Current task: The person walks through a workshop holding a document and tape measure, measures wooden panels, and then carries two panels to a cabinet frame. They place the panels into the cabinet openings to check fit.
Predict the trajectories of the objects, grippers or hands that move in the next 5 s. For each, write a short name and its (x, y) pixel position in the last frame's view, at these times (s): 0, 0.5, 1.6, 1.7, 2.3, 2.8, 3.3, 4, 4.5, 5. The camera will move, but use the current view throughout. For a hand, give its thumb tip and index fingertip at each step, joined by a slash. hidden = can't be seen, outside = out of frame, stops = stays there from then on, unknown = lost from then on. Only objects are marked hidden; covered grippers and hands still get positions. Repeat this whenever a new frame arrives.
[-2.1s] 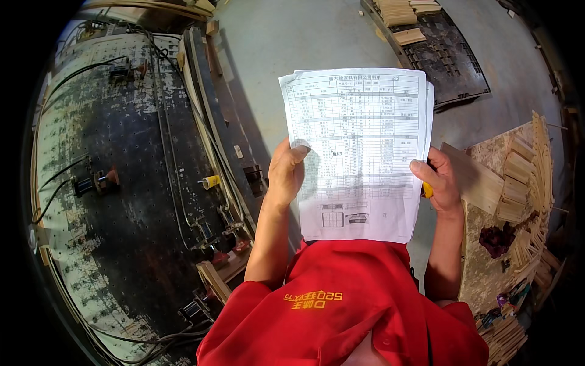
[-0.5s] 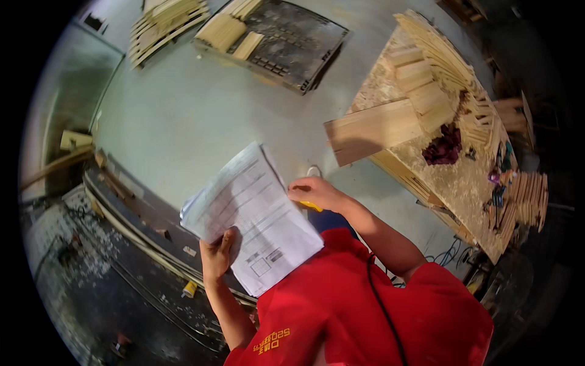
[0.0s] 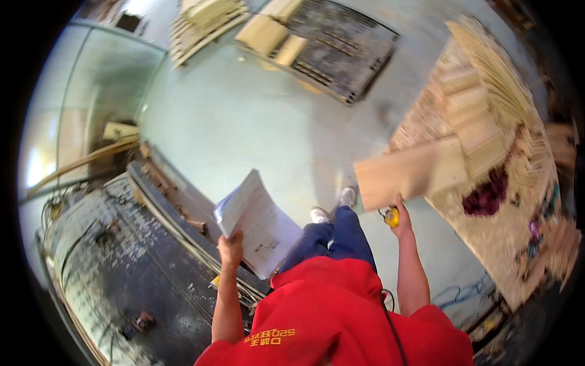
stack of printed paper sheets: (256, 224) (243, 187) (252, 46) (270, 28) outside outside outside outside outside outside
yellow tape measure: (391, 217) (404, 219) (407, 112) (402, 72) outside outside hidden hidden hidden hidden
rectangular wooden panel: (410, 172) (422, 171) (434, 122) (434, 122) hidden hidden hidden hidden hidden hidden
left hand: (240, 231)/(240, 229) (226, 194)/(225, 190) (234, 42)/(232, 46) (252, 24)/(250, 27) outside outside outside outside outside outside
right hand: (398, 196)/(391, 199) (407, 201)/(407, 194) (396, 100)/(401, 106) (392, 65)/(395, 70) outside outside outside outside outside unknown

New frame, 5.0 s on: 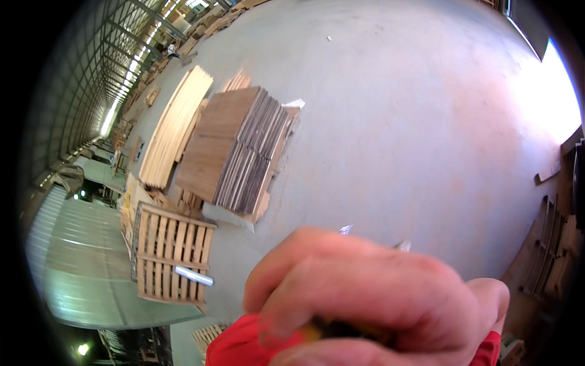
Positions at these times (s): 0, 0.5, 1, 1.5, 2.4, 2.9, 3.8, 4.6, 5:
stack of printed paper sheets: (346, 230) (382, 124) (398, 53) (394, 22) outside outside outside outside outside
yellow tape measure: (340, 331) outside (447, 47) (441, 21) outside hidden hidden outside outside
left hand: (308, 258)/(306, 256) (348, 157)/(346, 158) (389, 49)/(389, 50) (388, 20)/(388, 21) outside outside outside outside outside
right hand: outside outside (442, 47)/(444, 48) (440, 20)/(441, 22) outside outside outside outside outside

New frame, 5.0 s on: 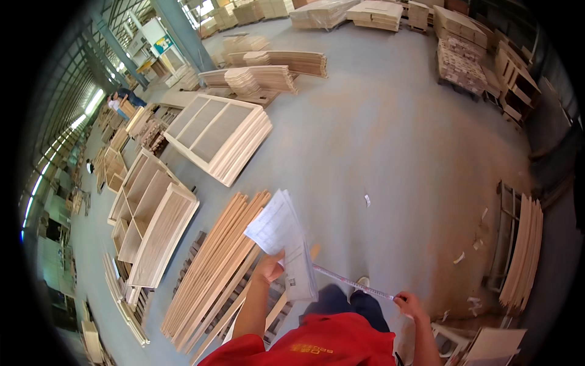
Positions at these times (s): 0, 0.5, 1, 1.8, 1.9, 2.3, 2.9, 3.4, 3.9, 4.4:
stack of printed paper sheets: (283, 242) (314, 119) (331, 86) (321, 48) (319, 48) (316, 50) (304, 37) (305, 26) stops
yellow tape measure: (399, 299) (430, 160) (411, 96) (372, 40) (364, 36) (330, 25) (288, 37) (280, 43) stops
left hand: (283, 254)/(286, 245) (314, 126)/(313, 126) (323, 85)/(320, 88) (316, 48)/(315, 49) (316, 48)/(314, 49) (312, 50)/(310, 53) (302, 36)/(301, 38) (303, 24)/(304, 24) stops
right hand: (394, 303)/(395, 304) (427, 162)/(428, 165) (409, 95)/(409, 98) (371, 40)/(373, 41) (363, 36)/(365, 37) (329, 25)/(331, 26) (287, 37)/(288, 37) (279, 43)/(281, 43) stops

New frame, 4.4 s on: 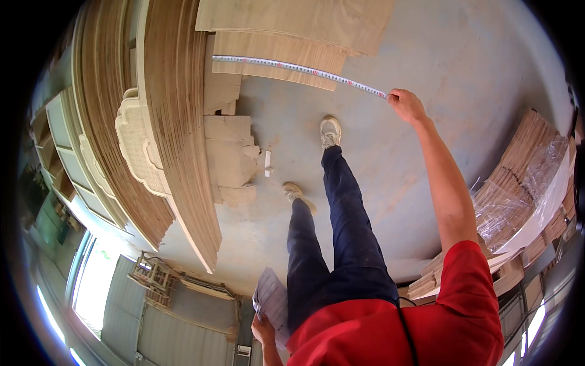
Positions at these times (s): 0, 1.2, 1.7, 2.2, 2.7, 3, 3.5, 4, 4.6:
stack of printed paper sheets: (271, 305) (269, 305) (271, 306) (271, 306) (272, 304) (281, 303) (294, 299) (287, 298) (250, 294)
yellow tape measure: (392, 97) (390, 103) (390, 102) (391, 102) (392, 101) (377, 114) (310, 238) (222, 250) (174, 266)
left hand: (265, 316)/(263, 315) (262, 316)/(260, 314) (265, 315)/(262, 315) (266, 315)/(263, 318) (265, 314)/(263, 313) (274, 312)/(272, 311) (295, 307)/(293, 304) (291, 305)/(290, 302) (255, 299)/(255, 297)
right hand: (390, 96)/(392, 102) (388, 102)/(392, 109) (389, 101)/(391, 108) (389, 102)/(394, 109) (390, 100)/(395, 108) (373, 114)/(381, 118) (303, 235)/(310, 236) (223, 251)/(222, 245) (176, 270)/(174, 263)

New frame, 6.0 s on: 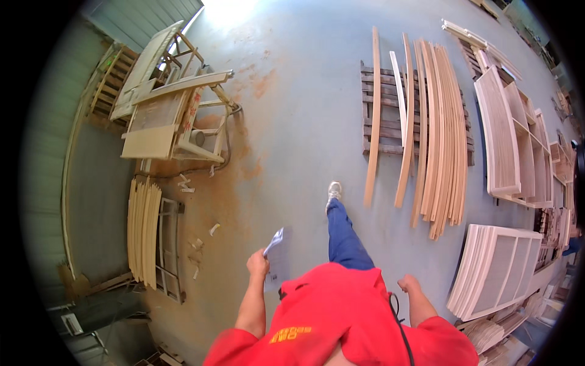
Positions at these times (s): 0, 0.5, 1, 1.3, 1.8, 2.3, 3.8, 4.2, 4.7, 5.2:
stack of printed paper sheets: (273, 252) (276, 139) (290, 31) (293, 15) outside outside outside outside stops
yellow tape measure: hidden (365, 83) hidden hidden hidden hidden outside stops
left hand: (264, 263)/(266, 260) (264, 143)/(266, 142) (282, 29)/(283, 30) (286, 13)/(286, 14) outside outside outside outside stops
right hand: (399, 285)/(402, 284) (362, 83)/(366, 87) (372, 58)/(377, 63) (351, 3)/(353, 7) outside outside outside stops

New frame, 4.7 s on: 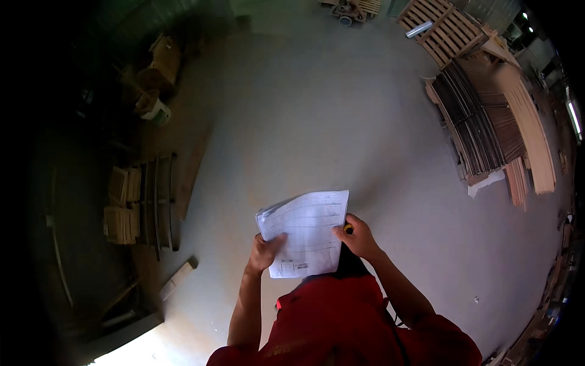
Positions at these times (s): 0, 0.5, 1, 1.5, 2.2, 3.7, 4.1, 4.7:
stack of printed paper sheets: (304, 233) (256, 71) (268, 3) outside outside outside outside outside
yellow tape measure: (348, 229) (287, 62) outside outside outside hidden hidden hidden
left hand: (283, 237)/(285, 230) (244, 81)/(243, 76) (256, 8)/(257, 8) outside outside outside outside outside
right hand: (336, 229)/(338, 224) (277, 63)/(276, 62) outside outside outside outside outside outside

